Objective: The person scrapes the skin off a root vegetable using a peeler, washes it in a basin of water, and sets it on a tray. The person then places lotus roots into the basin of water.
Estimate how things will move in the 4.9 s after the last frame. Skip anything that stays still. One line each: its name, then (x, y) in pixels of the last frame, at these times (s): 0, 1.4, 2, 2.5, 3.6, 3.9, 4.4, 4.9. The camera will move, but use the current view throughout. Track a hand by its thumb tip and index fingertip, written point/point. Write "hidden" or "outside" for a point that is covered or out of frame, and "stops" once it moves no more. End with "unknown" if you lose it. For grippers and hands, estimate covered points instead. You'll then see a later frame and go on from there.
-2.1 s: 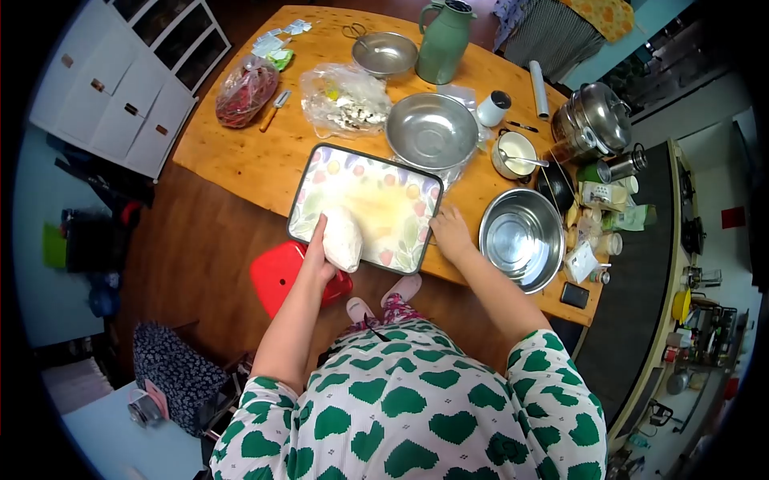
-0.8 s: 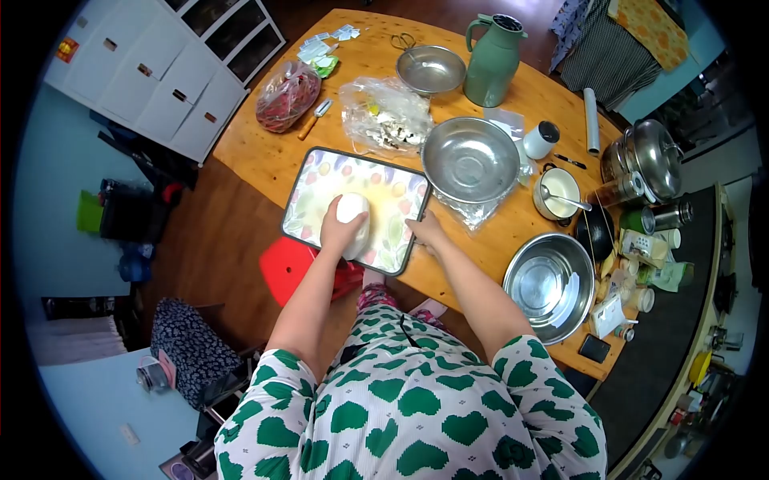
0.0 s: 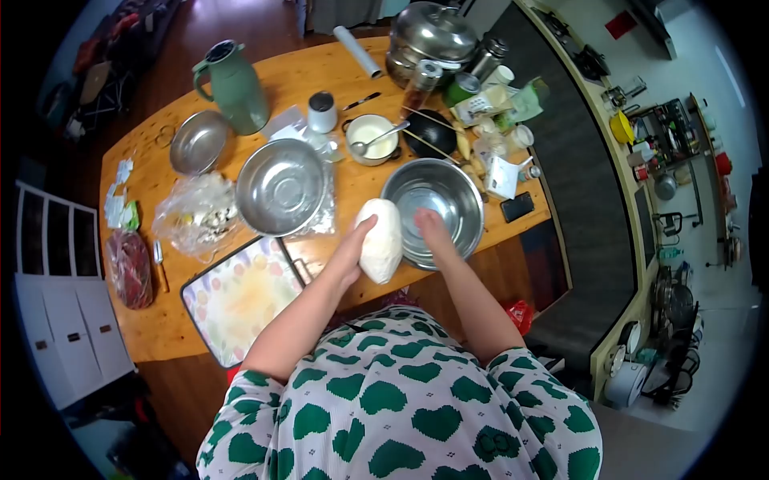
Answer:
peeled white root vegetable: (381, 240) (422, 209) (428, 208) (428, 209) (420, 213) (420, 217) stops
left hand: (375, 217)/(378, 211) (403, 192)/(418, 189) (418, 188)/(413, 187) (411, 196)/(404, 197) (405, 197)/(418, 194) (403, 203)/(418, 197) stops
right hand: (418, 211)/(416, 211) (435, 193)/(425, 195) (437, 194)/(420, 200) (427, 194)/(426, 196) (468, 171)/(442, 184) (459, 189)/(443, 179) (448, 205)/(443, 193) (440, 200)/(427, 181)

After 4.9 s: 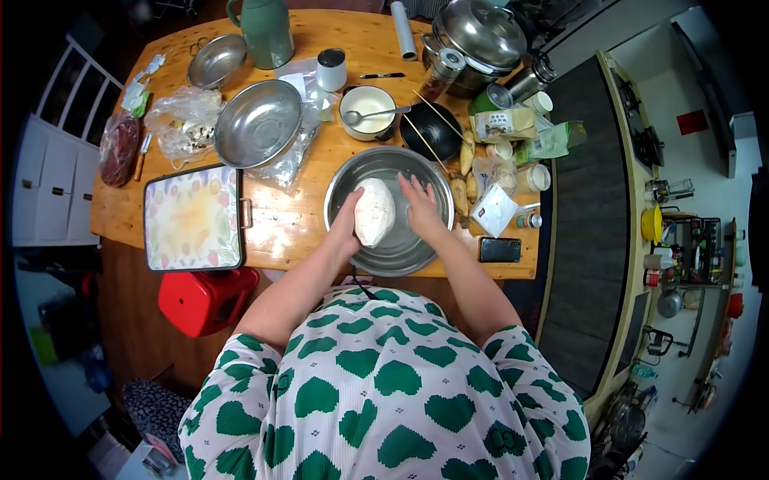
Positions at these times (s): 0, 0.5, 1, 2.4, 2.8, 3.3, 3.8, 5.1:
peeled white root vegetable: (374, 212) (378, 210) (386, 202) (384, 198) (386, 197) (390, 205) (392, 201) (398, 195)
left hand: (360, 189)/(381, 192) (370, 188)/(378, 189) (366, 182)/(372, 181) (385, 190)/(384, 193) (399, 220)/(373, 185) (390, 193)/(394, 203) (390, 227)/(387, 180) (395, 220)/(392, 178)
right hand: (408, 201)/(401, 175) (403, 198)/(398, 187) (378, 198)/(401, 177) (390, 176)/(388, 176) (375, 177)/(388, 170) (388, 173)/(387, 171) (389, 175)/(395, 173) (405, 167)/(401, 169)

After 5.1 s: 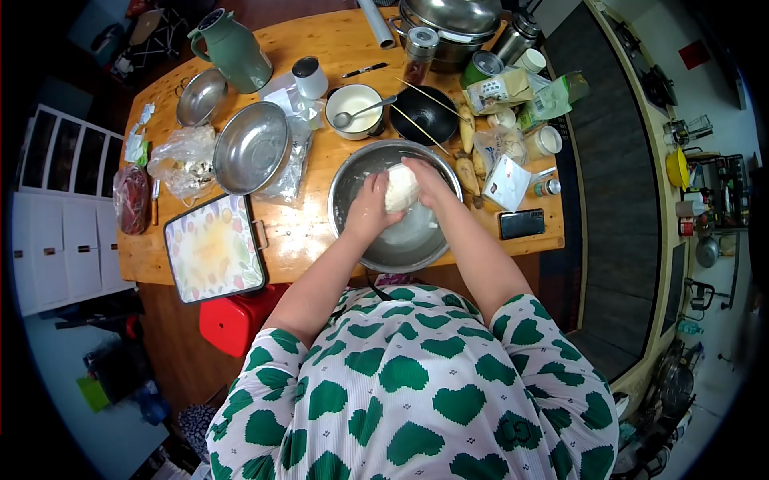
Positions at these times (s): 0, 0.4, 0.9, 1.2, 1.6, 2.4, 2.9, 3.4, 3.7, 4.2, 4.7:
left hand: (401, 214)/(388, 173) (404, 207)/(393, 170) (372, 176)/(397, 188) (386, 181)/(373, 175) (388, 213)/(396, 174) (407, 190)/(390, 193) (408, 206)/(387, 174) (372, 179)/(406, 198) (362, 172)/(381, 179) (383, 181)/(403, 187) (386, 183)/(397, 189)
right hand: (403, 158)/(400, 161) (400, 160)/(399, 161) (405, 159)/(400, 161) (406, 159)/(402, 160) (405, 159)/(400, 162) (397, 161)/(395, 161) (400, 161)/(399, 160) (415, 162)/(401, 161) (412, 163)/(411, 155) (388, 210)/(389, 200) (411, 183)/(419, 174)

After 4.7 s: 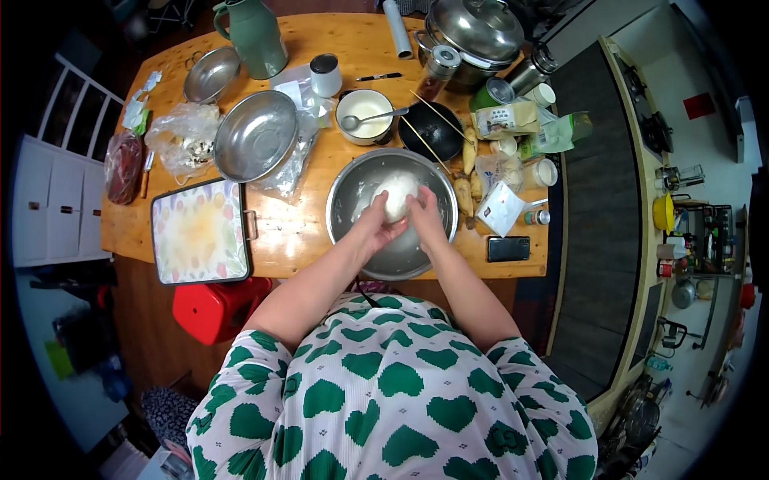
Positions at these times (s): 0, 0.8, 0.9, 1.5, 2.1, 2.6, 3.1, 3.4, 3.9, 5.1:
peeled white root vegetable: (399, 196) (405, 187) (409, 188) (409, 201) (383, 207) (212, 223) (208, 218) (201, 223) (208, 223) (208, 223)
left hand: (387, 193)/(395, 200) (416, 222)/(383, 171) (413, 229)/(386, 166) (414, 236)/(390, 175) (389, 244)/(358, 180) (222, 250)/(199, 220) (215, 241)/(192, 218) (199, 228)/(171, 197) (356, 229)/(363, 214) (397, 221)/(397, 214)
right hand: (411, 196)/(418, 188) (398, 200)/(418, 167) (399, 208)/(423, 165) (394, 229)/(427, 169) (359, 235)/(395, 176) (196, 230)/(210, 206) (194, 222)/(205, 206) (213, 213)/(216, 206) (444, 193)/(440, 188) (484, 187)/(494, 183)

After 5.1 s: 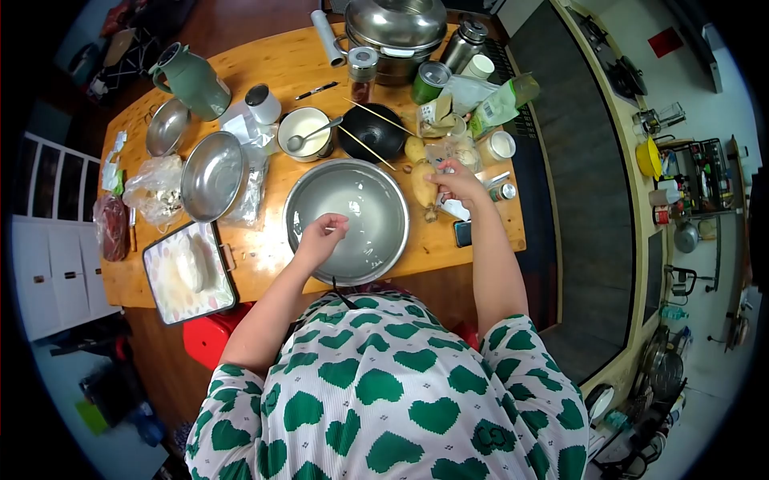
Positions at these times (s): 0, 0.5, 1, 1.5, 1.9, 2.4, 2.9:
long two-segment lotus root: (421, 172) (432, 196) (345, 225) (337, 230) stops
small lotus root piece: (428, 174) (428, 174) (428, 174) (428, 174) (430, 168) (421, 183) (355, 224)
left hand: (345, 229)/(347, 222) (361, 220)/(366, 220) (337, 220)/(347, 225) (346, 240)/(334, 221) (350, 235)/(343, 216) (331, 229)/(324, 215) (333, 237)/(329, 223)
right hand: (426, 178)/(439, 170) (447, 209)/(458, 197) (354, 236)/(361, 223) (399, 190)/(398, 185) (428, 180)/(436, 170) (419, 185)/(434, 182) (361, 229)/(363, 220)

